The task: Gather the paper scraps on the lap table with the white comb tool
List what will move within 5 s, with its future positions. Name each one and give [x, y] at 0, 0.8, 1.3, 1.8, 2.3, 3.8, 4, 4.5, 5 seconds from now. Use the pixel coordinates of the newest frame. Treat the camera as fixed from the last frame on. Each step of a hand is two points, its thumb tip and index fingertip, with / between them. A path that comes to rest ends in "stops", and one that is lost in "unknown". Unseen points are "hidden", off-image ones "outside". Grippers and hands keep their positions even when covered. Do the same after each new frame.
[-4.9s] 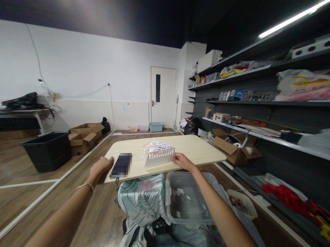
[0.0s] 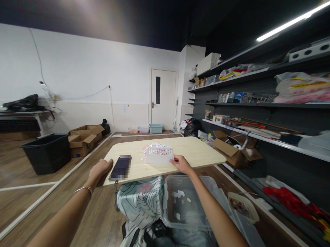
clear plastic bin: [187, 202] [187, 202] [187, 202] [187, 202] [187, 202] [188, 191] stops
left hand: [112, 159]/[104, 164] [112, 159]/[105, 163] [135, 201]/[135, 191] [153, 204]/[155, 199] [167, 202]/[169, 186] [190, 207]/[187, 197] [184, 199]/[182, 195] [103, 150]/[101, 153] [110, 161]/[103, 163]

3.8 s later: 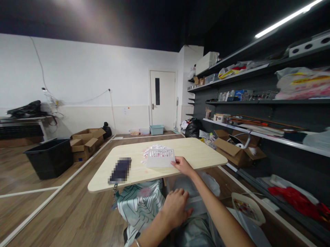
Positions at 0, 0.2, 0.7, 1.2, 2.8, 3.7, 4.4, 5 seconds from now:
white comb tool: [161, 158] [160, 158] [159, 158] [160, 158] [173, 147] [162, 157] stops
left hand: [192, 211]/[188, 200] [185, 203]/[183, 198] [103, 153]/[101, 157] [110, 164]/[104, 167] [110, 165]/[105, 167] unknown
right hand: [169, 162]/[168, 162] [169, 162]/[168, 162] [169, 162]/[167, 162] [169, 163]/[168, 164] [179, 151]/[178, 150] [170, 161]/[169, 161] stops

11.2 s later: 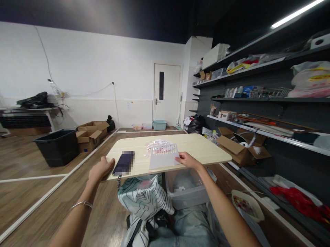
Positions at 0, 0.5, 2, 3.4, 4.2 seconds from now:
white comb tool: [164, 156] [164, 158] [173, 145] [175, 146] [170, 149]
right hand: [174, 159]/[171, 159] [174, 160]/[172, 161] [180, 148]/[180, 145] [182, 148]/[182, 149] [178, 152]/[177, 152]

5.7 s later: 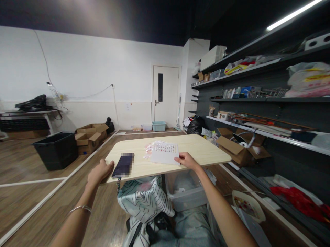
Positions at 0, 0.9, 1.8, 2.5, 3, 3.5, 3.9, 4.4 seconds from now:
white comb tool: [165, 153] [167, 153] [169, 153] [170, 155] [173, 152] [172, 153] [171, 153] [168, 154]
right hand: [174, 159]/[173, 160] [174, 158]/[175, 160] [176, 155]/[176, 158] [179, 155]/[180, 158] [181, 153]/[180, 154] [179, 155]/[179, 158] [178, 154]/[177, 157] [175, 158]/[176, 161]

